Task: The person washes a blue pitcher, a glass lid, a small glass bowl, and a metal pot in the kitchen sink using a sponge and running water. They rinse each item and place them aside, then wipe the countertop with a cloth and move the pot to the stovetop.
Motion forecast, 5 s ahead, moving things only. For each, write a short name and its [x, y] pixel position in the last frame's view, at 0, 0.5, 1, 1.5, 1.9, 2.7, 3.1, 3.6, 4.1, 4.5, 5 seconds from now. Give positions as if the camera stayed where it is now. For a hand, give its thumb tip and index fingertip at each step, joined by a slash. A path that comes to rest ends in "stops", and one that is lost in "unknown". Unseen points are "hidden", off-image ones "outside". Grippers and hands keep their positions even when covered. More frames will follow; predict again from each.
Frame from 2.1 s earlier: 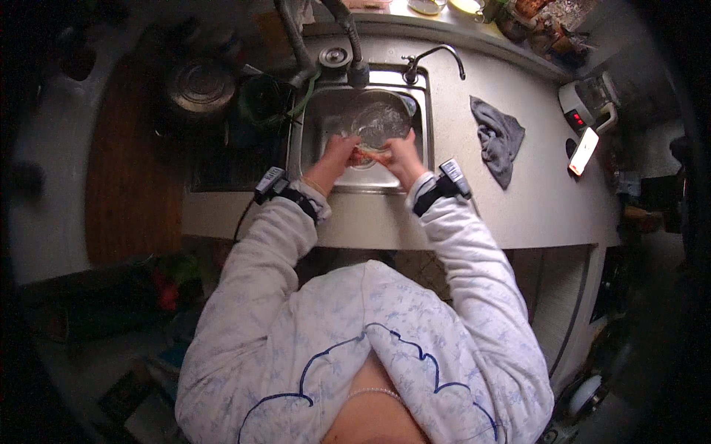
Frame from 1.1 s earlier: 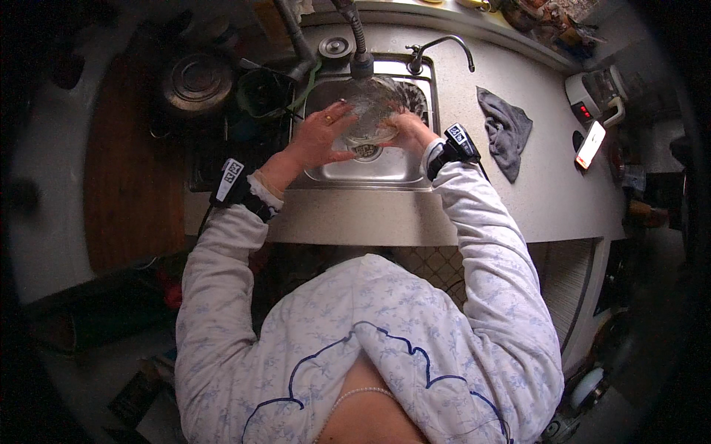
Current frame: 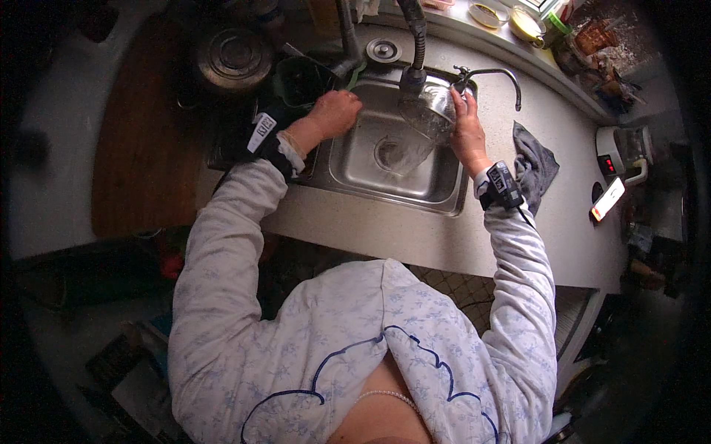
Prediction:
clear glass bowl: [423, 124] [419, 124] [427, 133] [411, 136] [417, 118] [411, 127] [397, 113] [396, 110] [413, 144] [402, 171] [407, 166]
metal faucet lever: [297, 53] [304, 62] [296, 70] [296, 70] [296, 70] [296, 70] [296, 70] [290, 69] [290, 50] stops
left hand: [350, 118]/[359, 105] [326, 93]/[325, 80] [413, 135]/[409, 139] [395, 128]/[398, 137] [387, 103]/[401, 109] [416, 104]/[440, 117] [416, 148]/[416, 138] [288, 72]/[292, 71] [368, 104]/[368, 110] [397, 134]/[401, 149] [397, 129]/[400, 134]
right hand: [461, 126]/[452, 91] [438, 138]/[444, 121] [431, 111]/[434, 106] [405, 99]/[417, 102] [439, 111]/[426, 102] [416, 123]/[436, 109] [427, 122]/[448, 114] [415, 133]/[423, 112] [449, 152]/[441, 116] [443, 162]/[434, 137] [443, 168]/[438, 137]

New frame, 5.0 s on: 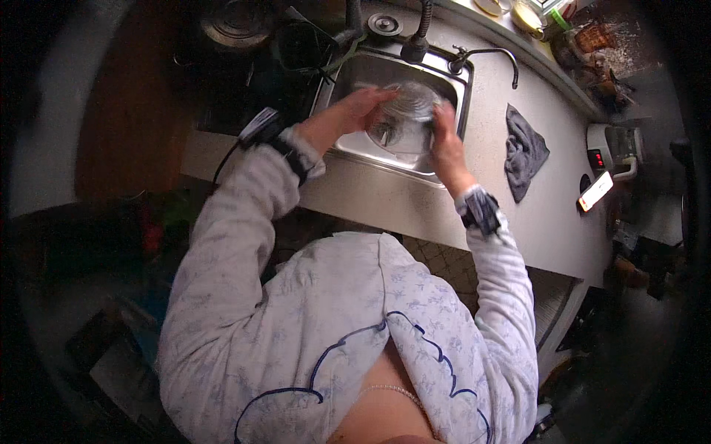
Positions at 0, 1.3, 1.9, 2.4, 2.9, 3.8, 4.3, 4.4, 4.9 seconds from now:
clear glass bowl: [409, 118] [248, 90] [246, 85] [246, 85] [246, 85] hidden hidden hidden hidden
steel pot with two handles: [237, 22] [237, 22] [234, 13] [232, 14] outside [419, 105] [440, 92] [436, 85] [451, 91]
left hand: [395, 95]/[397, 102] [242, 82]/[246, 84] [216, 60]/[214, 68] [184, 46]/[185, 46] [175, 20]/[175, 18] [388, 155]/[399, 146] [280, 29]/[293, 11] [278, 39]/[288, 24] [314, 38]/[323, 48]
right hand: [437, 139]/[435, 107] [402, 149]/[394, 124] [519, 89]/[502, 61] [426, 160]/[426, 148] [417, 156]/[417, 138] [456, 145]/[429, 148] [441, 112]/[433, 114] [441, 108]/[432, 112] [438, 98]/[429, 101]

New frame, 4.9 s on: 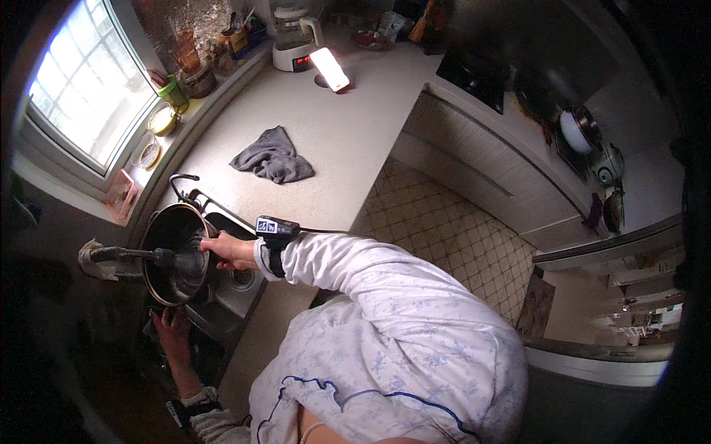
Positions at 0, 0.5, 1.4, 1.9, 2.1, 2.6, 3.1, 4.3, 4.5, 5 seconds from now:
steel pot with two handles: [181, 255] [186, 264] [189, 273] [187, 270] [185, 268] [183, 265] [183, 265] [176, 255] [173, 258] [179, 262]
gray cloth: [273, 158] [273, 158] [272, 154] [225, 187] [260, 213] [324, 199] [292, 336] [339, 135] stops
left hand: [153, 315]/[163, 306] [181, 307]/[187, 296] [187, 322]/[193, 316] [186, 320]/[191, 315] [177, 316]/[187, 312] [173, 312]/[181, 305] [167, 310]/[173, 303] [170, 296]/[179, 294] [172, 299]/[182, 297] [176, 306]/[185, 301]
right hand: [201, 245]/[205, 249] [211, 248]/[219, 253] [272, 150]/[263, 140] [226, 207]/[215, 194] [266, 233]/[251, 227] [310, 216]/[300, 205] [308, 337]/[296, 350] [312, 201]/[322, 212] stops

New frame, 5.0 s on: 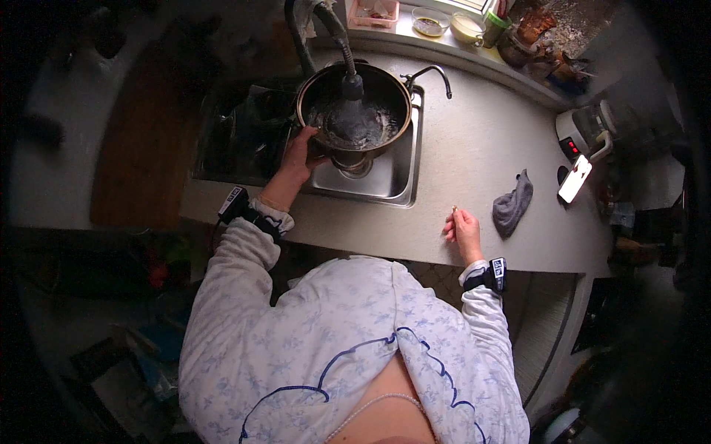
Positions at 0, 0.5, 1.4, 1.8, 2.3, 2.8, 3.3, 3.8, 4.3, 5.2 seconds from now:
steel pot with two handles: [353, 110] [366, 111] [345, 104] [334, 95] [336, 80] [362, 98] [412, 115] [412, 112] [419, 125] [435, 152]
metal faucet lever: hidden hidden hidden hidden hidden hidden [252, 107] [252, 107] [281, 99] [300, 80]
left hand: [312, 126]/[318, 129] [317, 128]/[322, 129] [309, 123]/[320, 124] [322, 126]/[322, 113] [319, 108]/[329, 109] [329, 118]/[334, 117] [364, 154]/[361, 145] [269, 127]/[278, 122] [266, 84]/[270, 89] [286, 80]/[288, 78]
right hand: [457, 209]/[449, 220] [462, 210]/[454, 221] [462, 212]/[455, 223] [459, 204]/[452, 216] [460, 202]/[452, 212] [471, 212]/[464, 218] [440, 166]/[427, 185] [441, 167]/[437, 174] [449, 176]/[441, 184] [460, 195]/[454, 200]

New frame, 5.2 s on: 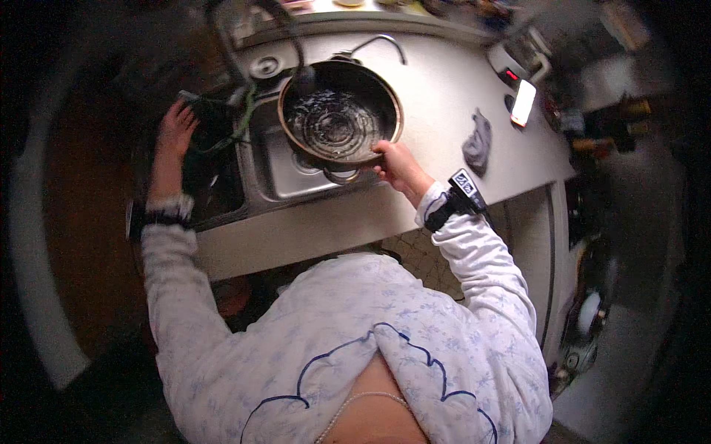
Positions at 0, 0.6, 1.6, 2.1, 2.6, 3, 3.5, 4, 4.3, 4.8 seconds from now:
steel pot with two handles: [340, 114] [390, 108] [311, 74] [311, 74] [311, 74] [311, 74] [340, 97] [309, 103] [293, 116] [220, 113]
gray cloth: [478, 142] [478, 142] [301, 146] [403, 143] [386, 61] [381, 87] [391, 161] stops
metal faucet lever: [192, 99] hidden hidden hidden hidden hidden hidden [102, 81] stops
left hand: [180, 104]/[181, 100] [211, 152]/[220, 150] [190, 152]/[200, 151] [185, 144]/[196, 143] [185, 126]/[203, 124] [195, 117]/[218, 118] [117, 143]/[125, 137] [77, 91]/[73, 78] [107, 34]/[100, 19] [119, 33]/[115, 8]
right hand: [374, 147]/[370, 153] [409, 141]/[402, 145] [282, 160]/[290, 138] [381, 143]/[399, 128] [374, 66]/[389, 52] [359, 98]/[377, 84] [292, 146]/[286, 158] [314, 150]/[310, 155] [350, 176]/[349, 171] [358, 274]/[356, 266]

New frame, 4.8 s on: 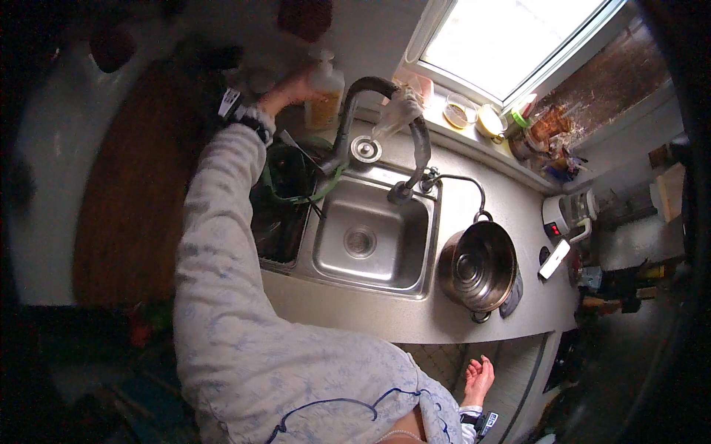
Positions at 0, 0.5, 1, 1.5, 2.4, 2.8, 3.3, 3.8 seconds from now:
dish soap pump bottle with yellow label: [323, 95] [464, 282] [547, 317] [514, 311] [506, 318] [511, 320] stops
left hand: [323, 98]/[324, 63] [368, 227]/[401, 163] [511, 324]/[518, 271] [493, 335]/[493, 320] [491, 333]/[491, 333] [495, 336]/[494, 334] stops
right hand: [488, 361]/[485, 357] [469, 318]/[491, 290] [524, 317]/[545, 301] [554, 299]/[562, 282] [551, 271]/[546, 263] [554, 268]/[550, 259] [557, 269]/[553, 258] [559, 272]/[556, 261]

